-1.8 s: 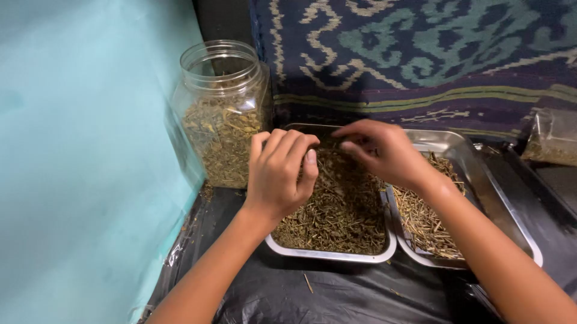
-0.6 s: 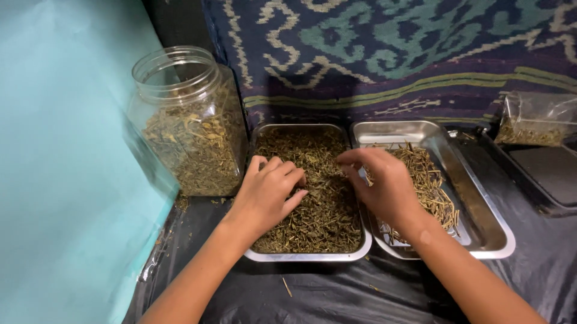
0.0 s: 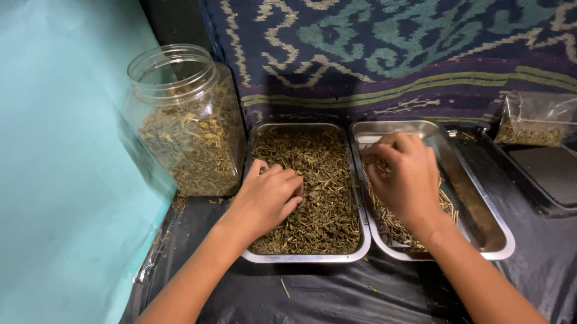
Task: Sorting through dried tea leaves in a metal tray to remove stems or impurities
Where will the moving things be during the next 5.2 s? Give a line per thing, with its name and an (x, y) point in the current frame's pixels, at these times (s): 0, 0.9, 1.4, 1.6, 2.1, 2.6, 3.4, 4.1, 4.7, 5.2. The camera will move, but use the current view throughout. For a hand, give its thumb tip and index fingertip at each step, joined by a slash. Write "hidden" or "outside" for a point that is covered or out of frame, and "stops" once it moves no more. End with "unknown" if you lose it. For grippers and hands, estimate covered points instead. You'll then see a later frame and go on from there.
left hand: (299, 202)/(299, 191) (301, 187)/(303, 175) (316, 195)/(317, 182) (307, 172)/(305, 165) (163, 56)/(159, 61) (320, 169)/(318, 142) (331, 216)/(329, 174) (293, 180)/(295, 169) (295, 175)/(293, 165) (285, 171)/(288, 161)
right hand: (373, 167)/(372, 158) (322, 207)/(320, 200) (325, 197)/(327, 190) (326, 192)/(326, 184) (323, 193)/(325, 187) (336, 181)/(336, 175) (335, 181)/(336, 174) (331, 185)/(327, 173) (316, 201)/(301, 182) (315, 201)/(293, 177)

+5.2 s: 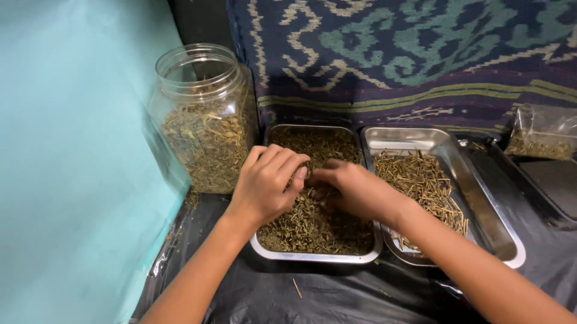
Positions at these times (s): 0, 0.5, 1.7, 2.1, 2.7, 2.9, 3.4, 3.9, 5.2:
left hand: (306, 171)/(306, 161) (304, 169)/(302, 160) (299, 183)/(297, 179) (299, 186)/(299, 183) (301, 194)/(299, 188) (302, 185)/(298, 182) (305, 177)/(304, 176) (313, 177)/(313, 168) (308, 175)/(306, 176)
right hand: (329, 202)/(308, 177) (344, 161)/(341, 156) (341, 179)/(340, 173) (339, 183)/(339, 179) (337, 187)/(336, 183) (336, 188)/(336, 184) (336, 188)/(336, 183) (346, 170)/(343, 170) (344, 186)/(345, 177)

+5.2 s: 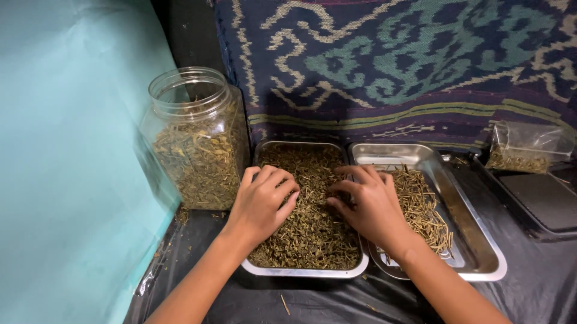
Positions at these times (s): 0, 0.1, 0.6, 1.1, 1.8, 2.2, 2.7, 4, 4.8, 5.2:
left hand: (295, 192)/(294, 192) (296, 191)/(294, 193) (297, 194)/(294, 194) (296, 192)/(294, 193) (296, 189)/(292, 192) (298, 192)/(293, 191) (314, 202)/(315, 192) (287, 199)/(274, 220) (285, 169)/(290, 164) (187, 64)/(190, 63)
right hand: (331, 202)/(332, 193) (332, 208)/(331, 197) (330, 209)/(326, 203) (368, 175)/(372, 170) (315, 234)/(314, 216) (301, 229)/(303, 224) (320, 201)/(319, 198) (317, 207)/(318, 206) (316, 211)/(318, 209) (313, 211)/(316, 208)

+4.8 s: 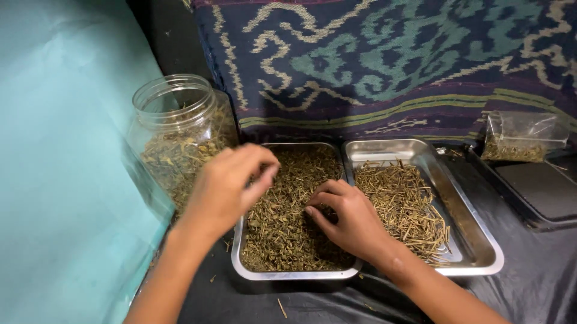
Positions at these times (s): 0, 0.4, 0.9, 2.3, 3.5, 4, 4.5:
left hand: (273, 170)/(278, 164) (167, 70)/(169, 69) (288, 164)/(290, 152) (198, 95)/(201, 98) (232, 160)/(239, 147) (247, 168)/(251, 154) (273, 183)/(274, 180)
right hand: (309, 210)/(311, 208) (306, 211)/(309, 208) (308, 213)/(311, 210) (308, 214)/(312, 212) (255, 195)/(251, 175) (277, 193)/(271, 176) (293, 238)/(285, 194)

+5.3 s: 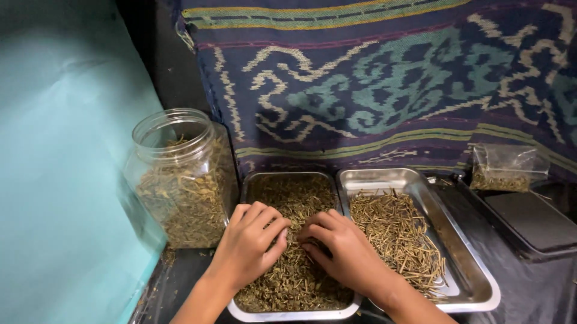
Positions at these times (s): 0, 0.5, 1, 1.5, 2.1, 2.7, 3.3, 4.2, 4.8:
thin dried tea stem: hidden (301, 237) (300, 234) (300, 232) (303, 235) (301, 233) (347, 198) hidden hidden
left hand: (286, 231)/(288, 225) (299, 241)/(294, 236) (294, 229)/(290, 230) (295, 230)/(286, 230) (299, 235)/(291, 232) (295, 235)/(287, 235) (287, 233)/(287, 227) (279, 224)/(277, 225) (283, 224)/(278, 224)
right hand: (303, 246)/(301, 240) (307, 242)/(307, 235) (306, 241)/(305, 235) (311, 235)/(309, 233) (308, 236)/(309, 234) (312, 236)/(308, 230) (362, 205)/(351, 200) (366, 202)/(365, 200) (335, 223)/(334, 217)

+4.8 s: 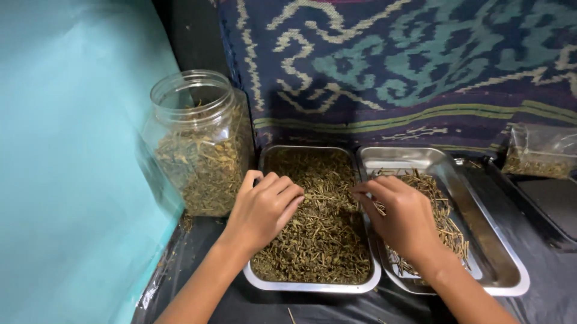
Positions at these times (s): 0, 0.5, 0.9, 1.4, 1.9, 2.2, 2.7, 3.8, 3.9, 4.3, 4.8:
thin dried tea stem: hidden hidden hidden (329, 211) (329, 210) (332, 209) (331, 208) (337, 206) (339, 204) (346, 198) (382, 176)
left hand: (302, 197)/(297, 197) (302, 196)/(298, 196) (313, 206)/(309, 204) (320, 215)/(319, 210) (307, 210)/(316, 204) (280, 192)/(299, 184) (277, 188)/(297, 180) (289, 192)/(302, 185) (291, 193)/(306, 188) (285, 197)/(306, 186) (298, 189)/(304, 187)
right hand: (358, 198)/(357, 192) (365, 191)/(364, 185) (337, 217)/(333, 197) (337, 219)/(333, 209) (341, 212)/(340, 210) (337, 215)/(336, 210) (337, 211)/(336, 207) (344, 211)/(343, 204) (345, 206)/(346, 202) (353, 205)/(350, 199) (392, 186)/(394, 180)

